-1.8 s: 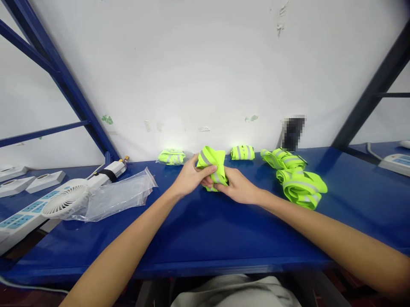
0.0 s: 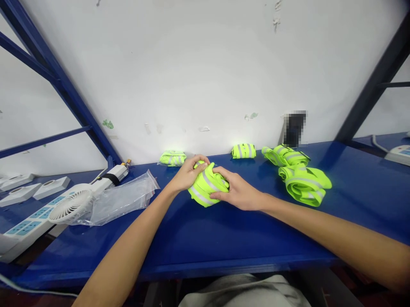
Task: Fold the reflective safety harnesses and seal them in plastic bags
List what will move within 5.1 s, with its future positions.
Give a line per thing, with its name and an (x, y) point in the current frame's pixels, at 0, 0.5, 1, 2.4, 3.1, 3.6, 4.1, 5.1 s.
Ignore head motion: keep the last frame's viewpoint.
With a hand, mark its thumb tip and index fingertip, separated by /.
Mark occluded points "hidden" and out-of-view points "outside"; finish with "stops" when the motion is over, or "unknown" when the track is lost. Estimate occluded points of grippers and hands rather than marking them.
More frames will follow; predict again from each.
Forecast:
neon yellow reflective harness: (208, 184) (208, 186) (213, 177) (218, 173) (216, 178) (224, 169) (236, 158) (224, 172)
clear zip plastic bag: hidden hidden hidden hidden hidden (136, 187) (185, 197) (188, 190)
left hand: (208, 163)/(208, 165) (213, 169)/(217, 170) (209, 164)/(213, 173) (211, 171)/(209, 163) (171, 168)/(165, 155) (155, 154)/(154, 142) (209, 183)/(202, 184) (210, 184)/(211, 187)
right hand: (211, 196)/(208, 175) (216, 190)/(207, 175) (218, 186)/(212, 160) (220, 168)/(222, 159) (219, 175)/(219, 165) (227, 167)/(228, 157) (241, 156)/(243, 148) (228, 164)/(225, 160)

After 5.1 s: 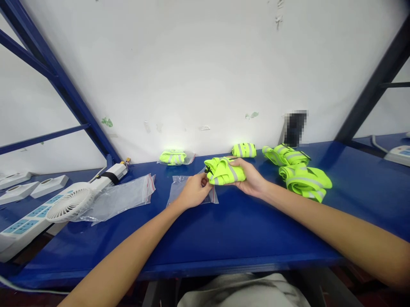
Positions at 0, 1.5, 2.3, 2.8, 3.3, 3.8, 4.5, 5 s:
neon yellow reflective harness: (225, 171) (221, 169) (218, 176) (220, 179) (215, 185) (210, 179) (208, 182) (204, 181)
clear zip plastic bag: (189, 189) (183, 175) (185, 182) (191, 185) (192, 187) (203, 179) (207, 183) (209, 180)
left hand: (210, 183)/(211, 186) (213, 187)/(212, 166) (219, 194)/(214, 163) (220, 194)/(222, 168) (218, 198)/(220, 169) (216, 197)/(210, 160) (227, 201)/(230, 172) (200, 180)/(209, 162)
right hand: (229, 163)/(226, 159) (223, 168)/(227, 157) (219, 175)/(221, 164) (218, 178)/(219, 167) (212, 184)/(210, 170) (214, 182)/(208, 173) (217, 185)/(221, 175) (224, 172)/(217, 163)

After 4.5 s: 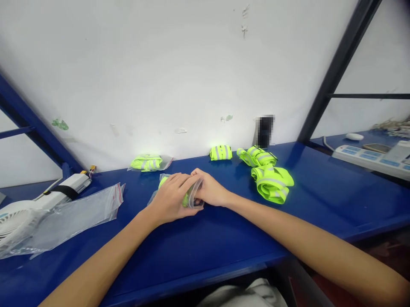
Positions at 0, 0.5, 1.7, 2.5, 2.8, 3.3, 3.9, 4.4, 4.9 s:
neon yellow reflective harness: (181, 191) (177, 189) (180, 195) (180, 202) (181, 204) (182, 202) (183, 204) (180, 199) (177, 201)
clear zip plastic bag: (179, 192) (182, 188) (178, 189) (177, 198) (178, 199) (179, 199) (176, 200) stops
left hand: (201, 209)/(203, 178) (173, 189)/(182, 169) (175, 179)/(175, 176) (177, 185)/(179, 185) (178, 186)/(181, 187) (180, 187)/(184, 188) (183, 190)/(187, 190) (178, 188)/(182, 186) (184, 194)/(186, 194)
right hand: (190, 193)/(195, 182) (197, 179)/(191, 169) (191, 186)/(189, 174) (186, 193)/(185, 193) (185, 192)/(186, 196) (185, 192)/(184, 192) (186, 191)/(186, 195) (189, 193)/(189, 194) (189, 195)/(188, 198)

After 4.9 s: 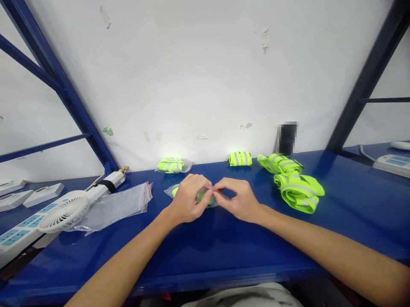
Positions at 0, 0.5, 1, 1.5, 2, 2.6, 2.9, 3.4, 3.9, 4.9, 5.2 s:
neon yellow reflective harness: (204, 197) (200, 198) (205, 196) (202, 191) (202, 190) (203, 190) (213, 181) (208, 173) (197, 163) (203, 162) (203, 162)
neon yellow reflective harness: (240, 159) (240, 159) (240, 159) (240, 159) (240, 159) (240, 159) (240, 159) (240, 159) (240, 159) (230, 179) (226, 192)
clear zip plastic bag: (201, 194) (198, 195) (201, 194) (202, 188) (202, 185) (204, 185) (212, 178) (205, 174) (195, 164) (204, 163) (204, 163)
clear zip plastic bag: hidden hidden hidden hidden hidden hidden hidden (126, 203) (128, 205) (171, 206) (174, 206)
left hand: (210, 191)/(212, 192) (210, 193)/(212, 195) (209, 186)/(211, 189) (201, 173)/(202, 177) (189, 164)/(192, 166) (192, 164)/(197, 163) (182, 167)/(183, 160) (153, 183)/(146, 183) (140, 194)/(150, 187) (204, 195)/(210, 197) (207, 201)/(214, 203)
right hand: (215, 193)/(214, 195) (215, 192)/(214, 196) (214, 187)/(216, 191) (217, 180)/(220, 183) (226, 170)/(230, 175) (224, 168)/(236, 174) (231, 156)/(234, 164) (212, 181)/(212, 167) (200, 168)/(198, 162) (233, 186)/(227, 171) (235, 202)/(219, 185)

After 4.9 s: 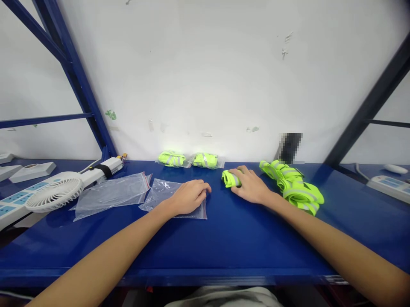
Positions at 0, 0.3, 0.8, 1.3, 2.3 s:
neon yellow reflective harness: (231, 179) (228, 191) (234, 190) (225, 183) (229, 177)
clear zip plastic bag: (172, 199) (178, 199) (183, 203) stops
left hand: (204, 192)/(210, 195) (208, 198)/(215, 200) (221, 196)/(217, 182) (218, 186)/(210, 172) (221, 190)/(219, 176)
right hand: (233, 186)/(228, 171) (234, 202)/(220, 184) (232, 186)/(232, 190) (224, 188)/(221, 174) (235, 173)/(228, 172)

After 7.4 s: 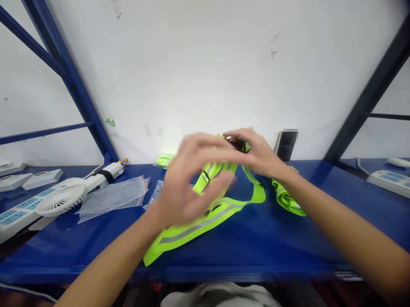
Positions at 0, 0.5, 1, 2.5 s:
neon yellow reflective harness: (215, 188) (212, 180) (203, 180) (206, 185)
left hand: (219, 181)/(228, 163) (224, 142)/(226, 125) (205, 114)/(208, 120) (206, 116)/(206, 130)
right hand: (224, 152)/(222, 137) (214, 141)/(211, 122) (225, 130)/(213, 112) (217, 122)/(216, 124)

